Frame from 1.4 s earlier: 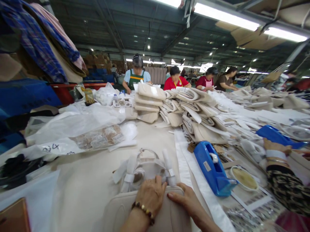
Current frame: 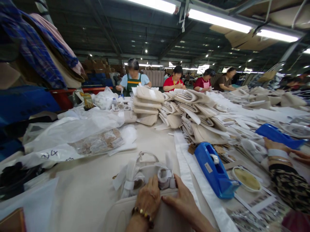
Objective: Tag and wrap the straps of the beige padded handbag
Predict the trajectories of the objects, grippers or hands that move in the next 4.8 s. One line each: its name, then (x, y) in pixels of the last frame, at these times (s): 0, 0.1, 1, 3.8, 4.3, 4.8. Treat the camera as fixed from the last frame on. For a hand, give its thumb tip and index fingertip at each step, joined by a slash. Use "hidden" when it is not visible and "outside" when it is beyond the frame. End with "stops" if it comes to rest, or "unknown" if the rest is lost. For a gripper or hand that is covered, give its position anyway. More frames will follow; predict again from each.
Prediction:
brown hang tag with string: hidden hidden hidden hidden (237, 140) (211, 139)
left hand: (152, 188)/(157, 177) (152, 188)/(157, 177) (162, 178)/(158, 179) unknown
right hand: (165, 192)/(168, 176) (165, 184)/(168, 178) (165, 183)/(161, 178) (217, 147)/(216, 145) (237, 137)/(233, 137) (209, 130)/(208, 134)

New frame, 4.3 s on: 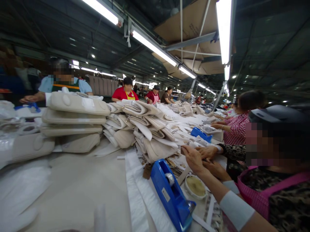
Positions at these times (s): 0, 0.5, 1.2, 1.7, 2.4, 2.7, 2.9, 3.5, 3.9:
brown hang tag with string: (183, 151) (160, 166) outside outside (86, 230) outside outside outside outside
right hand: (183, 148)/(179, 148) (157, 154)/(157, 158) (56, 219)/(65, 216) (65, 227)/(76, 221) outside/(90, 227) outside outside outside outside

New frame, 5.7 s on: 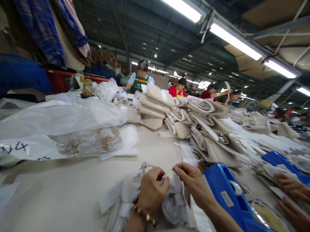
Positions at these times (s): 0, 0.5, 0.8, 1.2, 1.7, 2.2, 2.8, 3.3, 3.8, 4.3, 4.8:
beige padded handbag: (157, 220) (160, 215) (158, 215) (159, 214) (156, 213) (155, 210) (155, 210) (155, 210) (155, 210) (155, 210) (160, 208)
brown hang tag with string: hidden hidden hidden hidden hidden hidden (166, 161) (162, 167) (156, 164) (167, 151) (175, 148)
left hand: (167, 178)/(167, 182) (151, 176)/(155, 166) (153, 173)/(158, 172) (152, 173)/(157, 174) (152, 169)/(155, 172) (154, 168)/(155, 173) (157, 167)/(160, 160) (163, 170)/(165, 161) (157, 164)/(158, 165) (157, 167)/(159, 161) (162, 172)/(164, 174)
right hand: (174, 166)/(175, 174) (163, 168)/(160, 168) (161, 171)/(157, 173) (164, 168)/(159, 169) (169, 163)/(164, 164) (170, 165)/(162, 167) (170, 162)/(167, 163) (161, 169)/(163, 171) (169, 164)/(165, 159) (168, 157)/(167, 162) (175, 153)/(174, 159)

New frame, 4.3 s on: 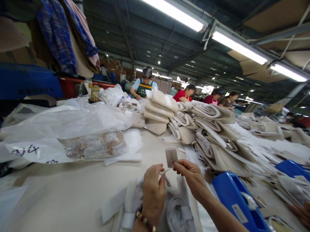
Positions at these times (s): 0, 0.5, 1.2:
beige padded handbag: (164, 220) (166, 220) outside
brown hang tag with string: (171, 157) (180, 154) hidden
left hand: (161, 174)/(163, 168) (167, 180)/(169, 182) (162, 174)/(163, 171)
right hand: (173, 164)/(172, 170) (180, 160)/(180, 166) outside

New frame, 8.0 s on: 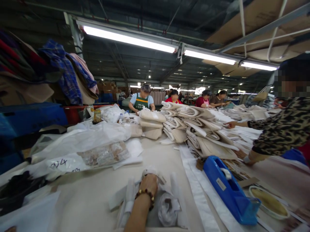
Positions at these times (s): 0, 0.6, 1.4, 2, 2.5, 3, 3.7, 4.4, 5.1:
beige padded handbag: hidden (161, 193) (160, 212) (157, 215) (152, 222) (145, 225) (145, 225) (145, 225) outside
translucent white wrapping strip: hidden (152, 174) (153, 174) (150, 174) (157, 180) (152, 179) (149, 174) (151, 175) (148, 218)

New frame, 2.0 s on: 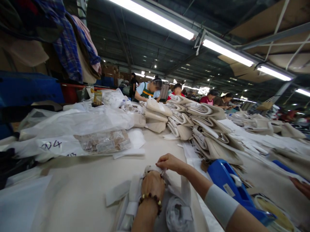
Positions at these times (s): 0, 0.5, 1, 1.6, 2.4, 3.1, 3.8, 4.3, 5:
beige padded handbag: (165, 218) (161, 228) outside outside outside outside outside outside outside
translucent white wrapping strip: (155, 169) (164, 178) (160, 177) (160, 171) (161, 173) (156, 223) outside outside outside
left hand: (160, 177)/(163, 180) (163, 178)/(165, 175) (162, 168)/(158, 162) (153, 160)/(151, 156) (154, 166)/(156, 170) (151, 164)/(152, 162) (168, 217)/(173, 213) outside outside
right hand: (157, 166)/(156, 169) (166, 168)/(160, 165) (168, 173)/(161, 171) (163, 170)/(162, 159) (161, 163)/(162, 160) unknown

